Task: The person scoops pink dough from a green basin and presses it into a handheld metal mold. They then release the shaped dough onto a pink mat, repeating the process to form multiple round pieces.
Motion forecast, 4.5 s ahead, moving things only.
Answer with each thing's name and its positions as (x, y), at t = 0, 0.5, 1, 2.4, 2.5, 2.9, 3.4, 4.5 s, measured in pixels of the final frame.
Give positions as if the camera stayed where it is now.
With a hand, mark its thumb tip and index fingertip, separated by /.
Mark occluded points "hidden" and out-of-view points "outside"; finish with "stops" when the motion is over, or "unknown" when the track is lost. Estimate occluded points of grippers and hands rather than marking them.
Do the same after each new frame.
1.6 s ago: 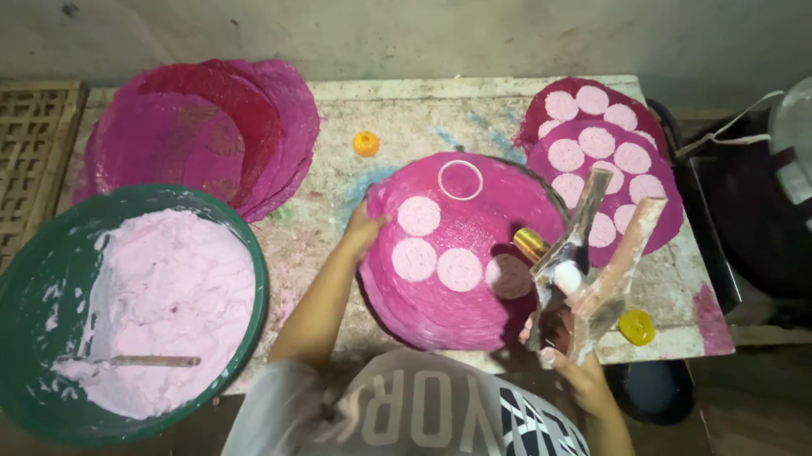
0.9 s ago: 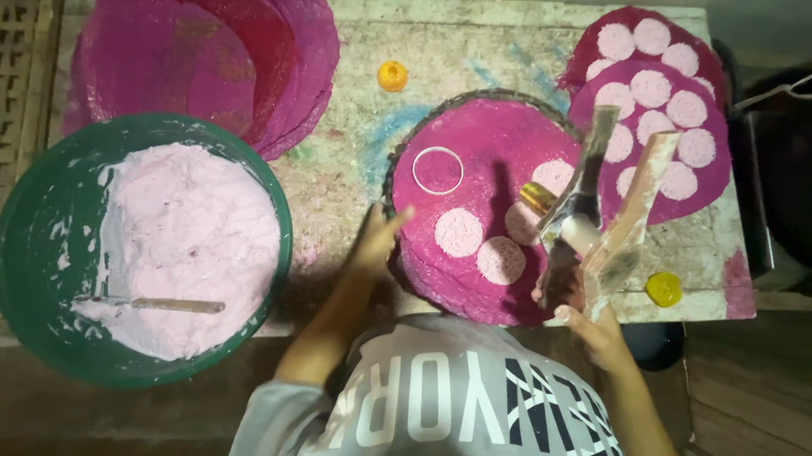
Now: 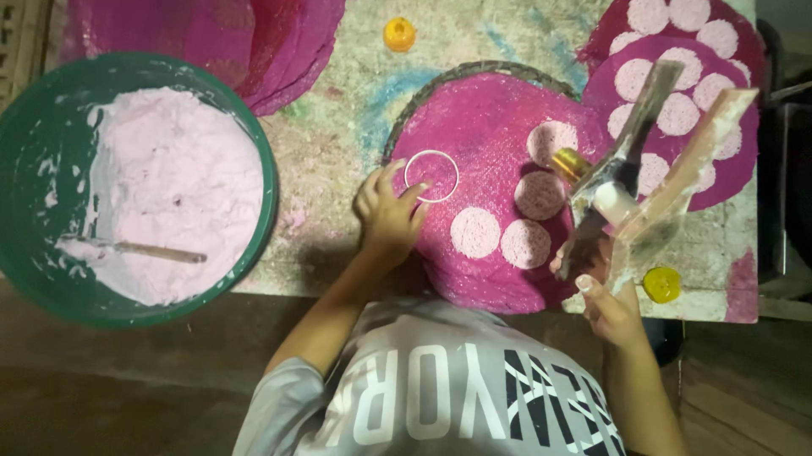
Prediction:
wooden dough press with brass nozzle: (624, 209) (546, 203) (472, 168) (464, 154) (453, 150) (453, 154) (529, 140) (623, 186)
white ring mold: (431, 176) (440, 193) (427, 190) (427, 190) (427, 190) (427, 190) (438, 194) (487, 165)
left hand: (424, 211)/(418, 189) (449, 195)/(449, 149) (375, 100)/(390, 80) (379, 89)/(392, 88) (377, 83)/(391, 82) (381, 80)/(410, 83) (413, 191)/(418, 158) (498, 166)/(506, 101)
right hand: (585, 285)/(591, 239) (573, 271)/(545, 237) (535, 179)/(522, 222) (501, 167)/(508, 205) (499, 166)/(507, 207) (498, 170)/(498, 202) (549, 185)/(526, 200) (650, 254)/(598, 222)

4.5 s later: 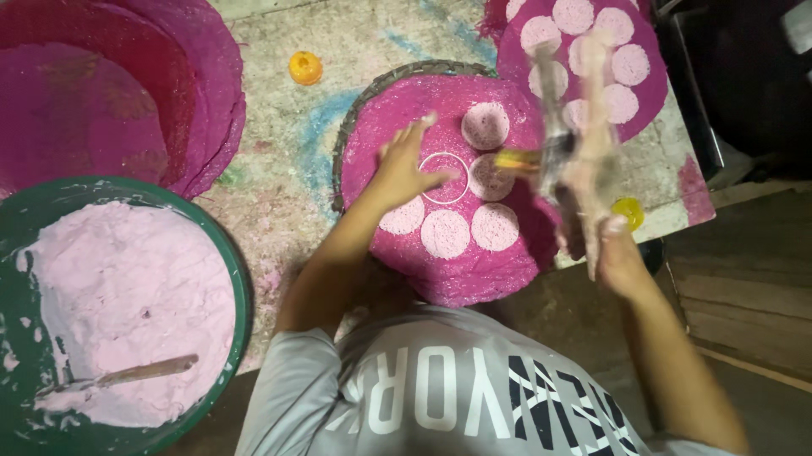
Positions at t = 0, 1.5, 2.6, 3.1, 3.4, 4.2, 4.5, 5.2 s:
wooden dough press with brass nozzle: (574, 158) (453, 166) (568, 129) (503, 216) (441, 269) outside outside outside
white ring mold: (443, 177) (444, 191) (450, 177) (436, 206) stops
left hand: (453, 173)/(439, 108) (351, 105)/(379, 120) (447, 192)/(468, 166) (519, 305)/(539, 255) (461, 391)/(477, 378) outside outside outside
right hand: (619, 216)/(562, 196) (495, 164)/(502, 192) (599, 178)/(560, 192) (526, 224)/(510, 286) (470, 256)/(478, 331) (151, 439)/outside outside (152, 447)/(142, 447)

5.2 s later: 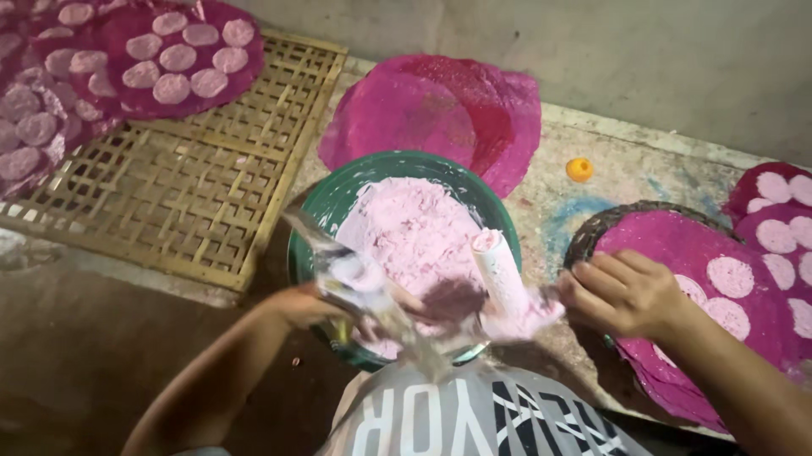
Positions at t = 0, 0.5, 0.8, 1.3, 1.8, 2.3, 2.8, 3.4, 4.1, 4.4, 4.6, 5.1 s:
wooden dough press with brass nozzle: (387, 298) (446, 283) (448, 281) (448, 279) (438, 287) (417, 310) (404, 306) (352, 266) (413, 262) (370, 251) (392, 250) (354, 205)
wooden-handled spatula: hidden hidden hidden hidden hidden hidden hidden (447, 320) (438, 280) (465, 271) (416, 281) (418, 251)
left hand: (375, 318)/(399, 300) (426, 325)/(437, 307) (430, 323)/(441, 302) (431, 319)/(447, 291) (431, 296)/(433, 261) (401, 297)/(396, 268) (389, 295)/(374, 266) (374, 261)/(348, 233) (433, 290)/(413, 249) (390, 256)/(372, 227) (409, 259)/(395, 230) (371, 213)/(354, 191)
right hand: (554, 292)/(565, 284) (545, 293)/(548, 304) (543, 323)/(544, 323) (521, 307)/(526, 290) (665, 281)/(665, 274) (571, 307)/(564, 291) (485, 313)/(483, 292) (466, 328)/(439, 311) (477, 290)/(467, 279) (526, 296)/(503, 275) (461, 292)/(450, 274) (435, 275)/(424, 248)

